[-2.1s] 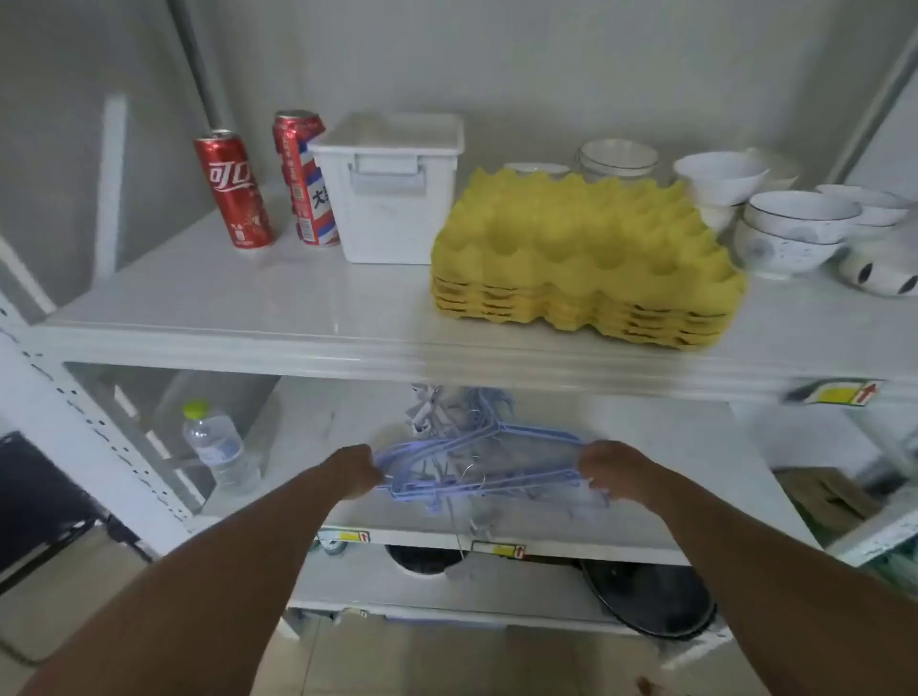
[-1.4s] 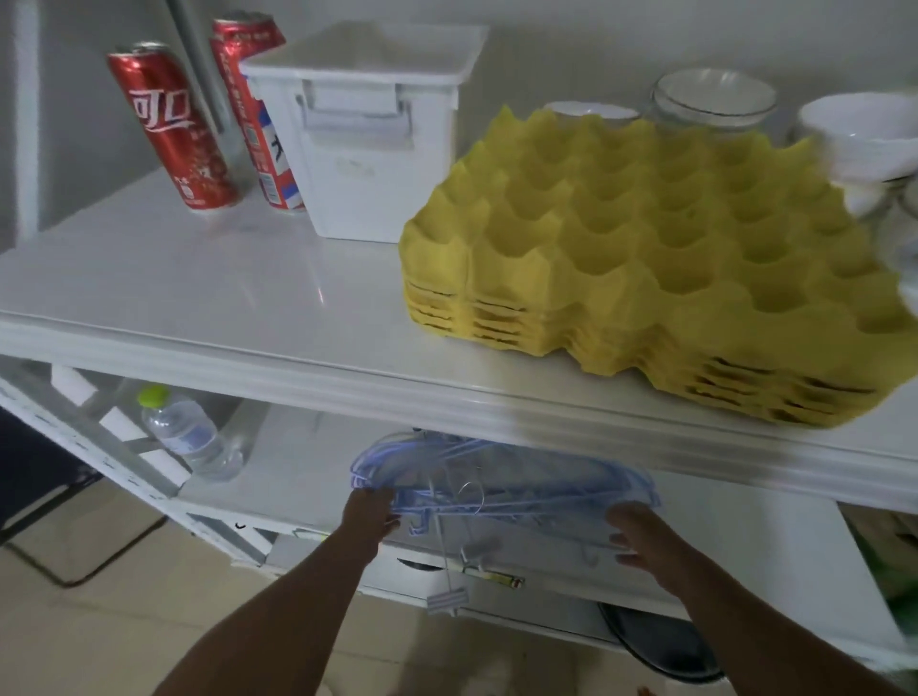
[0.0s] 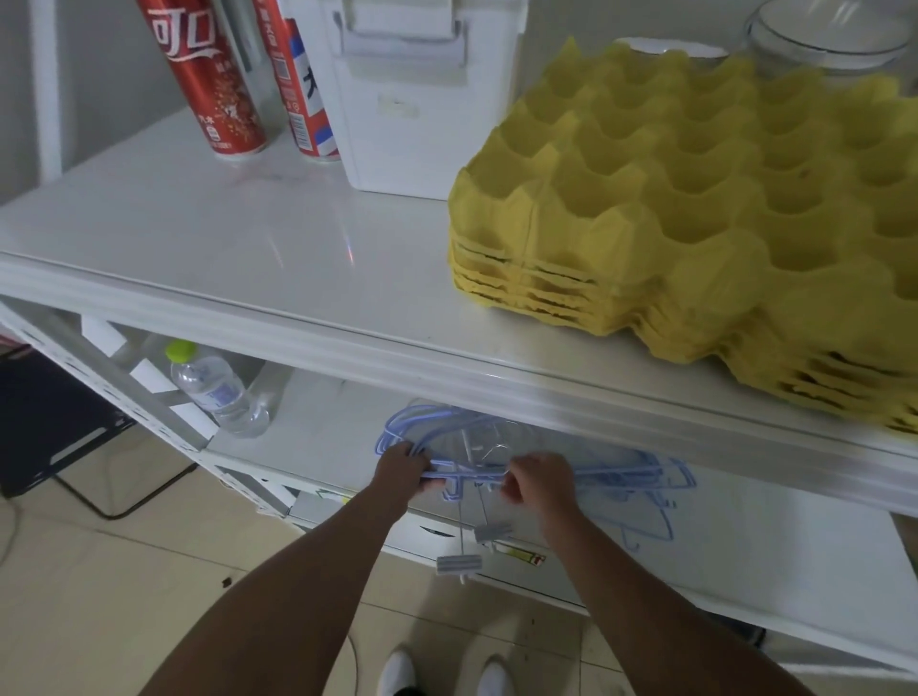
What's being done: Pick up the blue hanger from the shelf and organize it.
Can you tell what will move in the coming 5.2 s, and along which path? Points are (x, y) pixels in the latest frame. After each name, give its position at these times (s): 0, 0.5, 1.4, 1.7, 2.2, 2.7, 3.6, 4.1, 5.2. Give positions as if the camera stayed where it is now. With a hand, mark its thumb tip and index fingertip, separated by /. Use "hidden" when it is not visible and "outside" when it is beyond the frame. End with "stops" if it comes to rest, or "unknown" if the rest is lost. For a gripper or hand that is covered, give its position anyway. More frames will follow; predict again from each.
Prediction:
bunch of blue plastic hangers: (534, 464) (564, 468) (535, 464) (538, 466) (552, 466) (566, 470) (580, 480) (595, 500) (615, 498)
bunch of metal clip hangers: (478, 502) (461, 469) (477, 464) (483, 467) (491, 469) (496, 470) (487, 461) stops
left hand: (430, 454)/(431, 456) (431, 431)/(433, 431) (437, 432)/(443, 435) (442, 431)/(450, 435) (460, 426)/(457, 413) (478, 427)/(474, 413) (476, 462)/(464, 443) (478, 489)/(478, 485) (492, 492)/(514, 462)
right hand: (512, 474)/(504, 483) (502, 416)/(518, 431) (630, 473)/(655, 475) (664, 489)/(699, 510) (647, 534)/(655, 540) (690, 527)/(686, 528) (739, 506)/(733, 523) (749, 550)/(747, 550) (783, 527)/(769, 531)

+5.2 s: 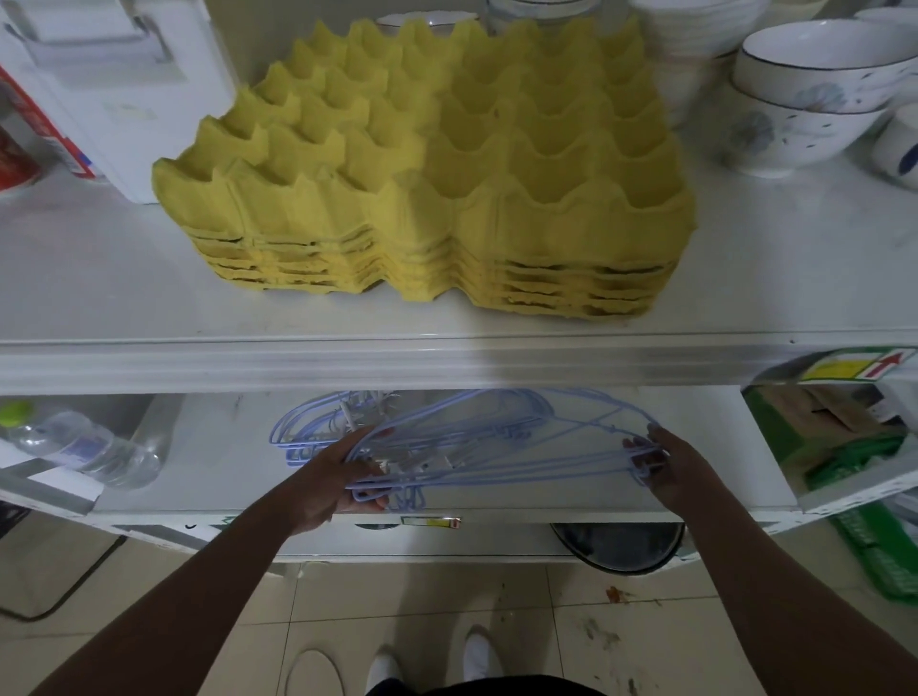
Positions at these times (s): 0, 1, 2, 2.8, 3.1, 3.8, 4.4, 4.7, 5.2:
bunch of blue plastic hangers: (505, 445) (545, 467) (608, 450) (635, 456) stops
bunch of metal clip hangers: (384, 438) (384, 438) (384, 438) (384, 438) (384, 438) (384, 438) (384, 438) (384, 438) (378, 457)
left hand: (379, 469)/(395, 436) (409, 504)/(420, 488) (490, 453)/(504, 453) (522, 459)/(517, 467) (520, 472)/(500, 473) (489, 499)/(494, 496) (298, 466)/(298, 472) (329, 476)/(322, 483) (349, 456)/(356, 472)
right hand: (649, 431)/(637, 437) (693, 441)/(701, 479) (754, 428)/(738, 430) (756, 444)/(758, 450) (752, 452)/(757, 459) (720, 447)/(738, 437) (440, 453)/(449, 460) (433, 461)/(432, 472) (392, 464)/(399, 474)

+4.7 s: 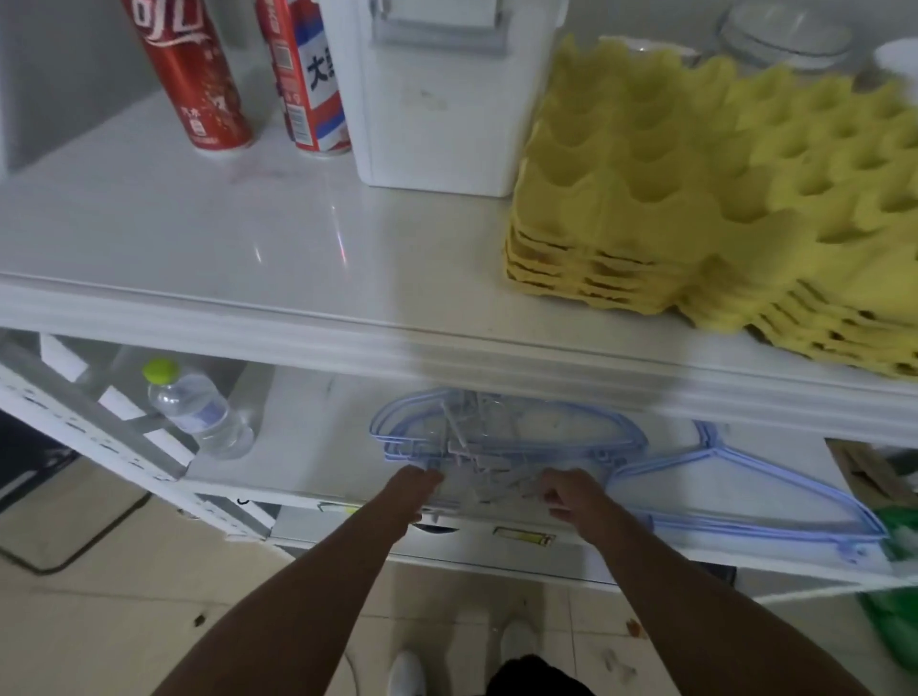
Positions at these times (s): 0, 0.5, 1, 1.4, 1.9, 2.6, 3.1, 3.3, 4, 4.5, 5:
bunch of metal clip hangers: (478, 449) (479, 463) (473, 457) (472, 450) (473, 425) (444, 408) (364, 406) (334, 401) (299, 419) stops
left hand: (442, 477)/(436, 483) (468, 460)/(467, 477) (486, 480)/(479, 480) (484, 484)/(471, 477) (483, 447)/(471, 442) (447, 439)/(437, 437) (373, 438)/(376, 440) (331, 436)/(338, 440) (291, 463)/(298, 460) (278, 464)/(261, 456) (287, 463)/(268, 453)
right hand: (540, 475)/(539, 487) (501, 473)/(503, 483) (492, 477)/(498, 480) (491, 482)/(495, 483) (492, 457)/(487, 460) (458, 444)/(456, 451) (388, 439)/(391, 442) (355, 439)/(357, 443) (312, 448)/(313, 452) (325, 448)/(324, 449) (332, 449)/(344, 431)

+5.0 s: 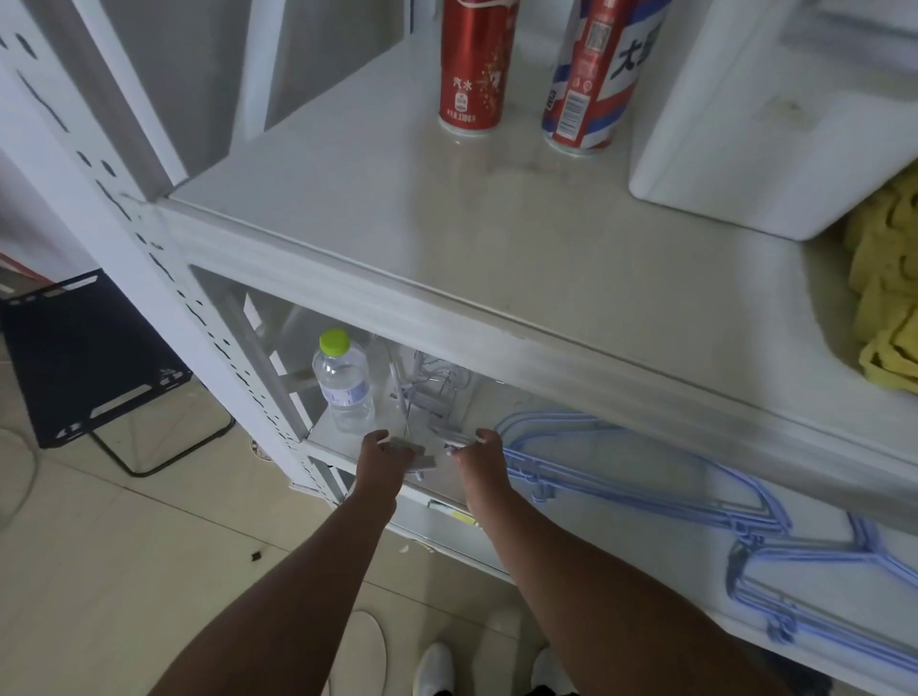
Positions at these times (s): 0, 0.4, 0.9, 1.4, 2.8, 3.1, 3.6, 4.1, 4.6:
bunch of blue plastic hangers: (638, 475) (638, 475) (638, 475) (631, 478) (629, 476) (633, 487) (644, 504) (657, 512) (817, 561)
left hand: (411, 454)/(390, 436) (427, 456)/(397, 432) (466, 442)/(463, 412) (566, 515)/(569, 483) (577, 497)/(579, 508) (565, 506)/(578, 523) (562, 529)/(564, 540) (586, 520)/(570, 522) (747, 569)/(732, 573)
right hand: (455, 450)/(469, 434) (473, 452)/(480, 441) (525, 475)/(523, 455) (712, 551)/(711, 548) (802, 481)/(788, 476) (810, 518)/(786, 517) (801, 541)/(828, 569) (859, 592)/(842, 594) outside

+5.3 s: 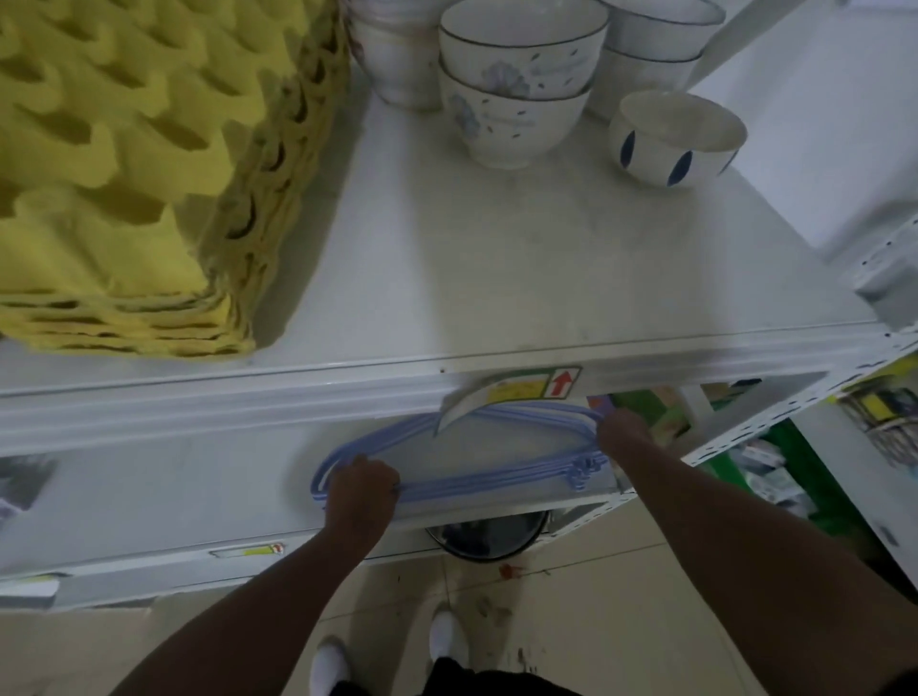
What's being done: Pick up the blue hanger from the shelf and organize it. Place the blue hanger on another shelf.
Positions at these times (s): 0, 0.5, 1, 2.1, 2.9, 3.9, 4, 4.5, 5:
bunch of blue plastic hangers: (480, 459) (474, 459) (458, 464) (361, 486) (361, 489) (380, 481) (388, 480) (416, 464) (455, 612)
bunch of blue plastic hangers: (459, 449) (468, 454) (458, 461) (364, 483) (365, 486) (383, 478) (391, 477) (421, 457) (470, 590)
left hand: (390, 496)/(382, 504) (361, 456)/(342, 435) (321, 488)/(322, 498) (211, 526)/(202, 523) (214, 554)/(206, 536) (257, 506)/(249, 506) (258, 481)/(257, 502) (278, 420)/(281, 452) (334, 477)/(324, 508)
right hand: (608, 420)/(605, 416) (589, 439)/(598, 445) (588, 453)/(596, 454) (506, 463)/(512, 454) (513, 480)/(511, 477) (495, 461)/(510, 471) (512, 449)/(516, 471) (573, 455)/(569, 486) outside

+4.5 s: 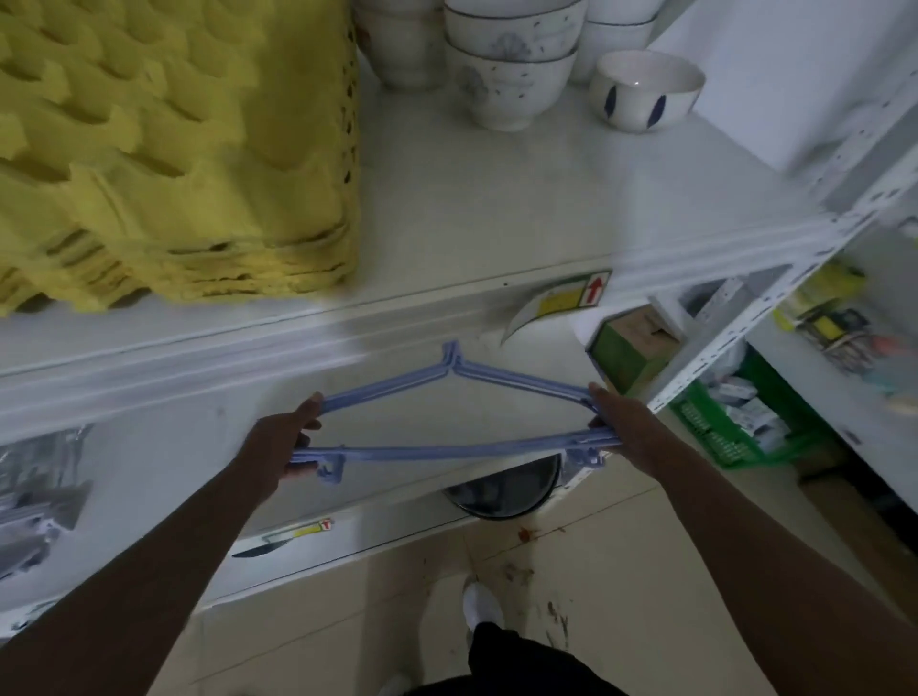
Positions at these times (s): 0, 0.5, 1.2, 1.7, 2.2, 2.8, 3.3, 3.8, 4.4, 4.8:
bunch of blue plastic hangers: (453, 413) (521, 511) (808, 641) outside outside outside outside outside outside outside
bunch of blue plastic hangers: (453, 410) (522, 508) (811, 638) outside outside outside outside outside outside outside
left hand: (316, 397)/(321, 428) (383, 433)/(375, 467) (658, 479)/(618, 484) (858, 454)/(796, 472) outside/(881, 348) outside/(908, 252) outside outside/(895, 173) (894, 157)/(881, 176) (900, 164)/(895, 179)
right hand: (587, 387)/(588, 415) (713, 564)/(696, 592) outside outside outside outside outside outside outside outside

